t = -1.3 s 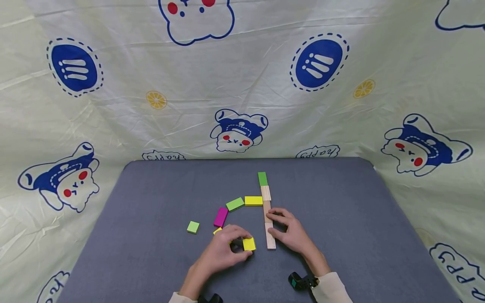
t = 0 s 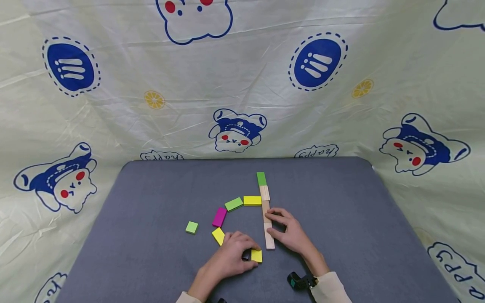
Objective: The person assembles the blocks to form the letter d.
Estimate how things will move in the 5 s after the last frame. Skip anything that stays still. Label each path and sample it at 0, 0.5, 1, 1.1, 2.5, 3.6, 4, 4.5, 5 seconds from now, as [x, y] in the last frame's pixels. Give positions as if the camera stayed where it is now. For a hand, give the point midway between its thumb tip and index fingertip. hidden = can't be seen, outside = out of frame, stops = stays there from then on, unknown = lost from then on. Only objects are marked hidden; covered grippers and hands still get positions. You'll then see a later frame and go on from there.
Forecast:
small light green square block: [192, 227] [192, 227] [192, 227] [192, 227] [192, 227] [192, 227] [193, 228] [205, 228] [228, 237]
left hand: [268, 256] [268, 256] [269, 255] [269, 252] [202, 219] [203, 225] [204, 226] [214, 227] [237, 237]

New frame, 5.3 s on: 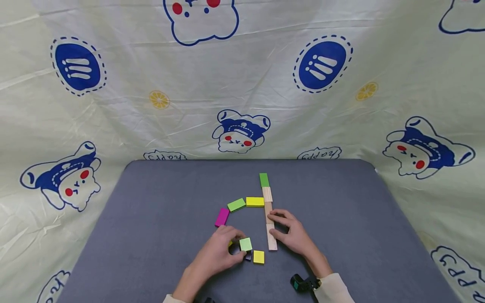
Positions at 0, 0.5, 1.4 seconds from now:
small light green square block: [246, 244] [259, 252] hidden
left hand: [253, 244] [266, 251] unknown

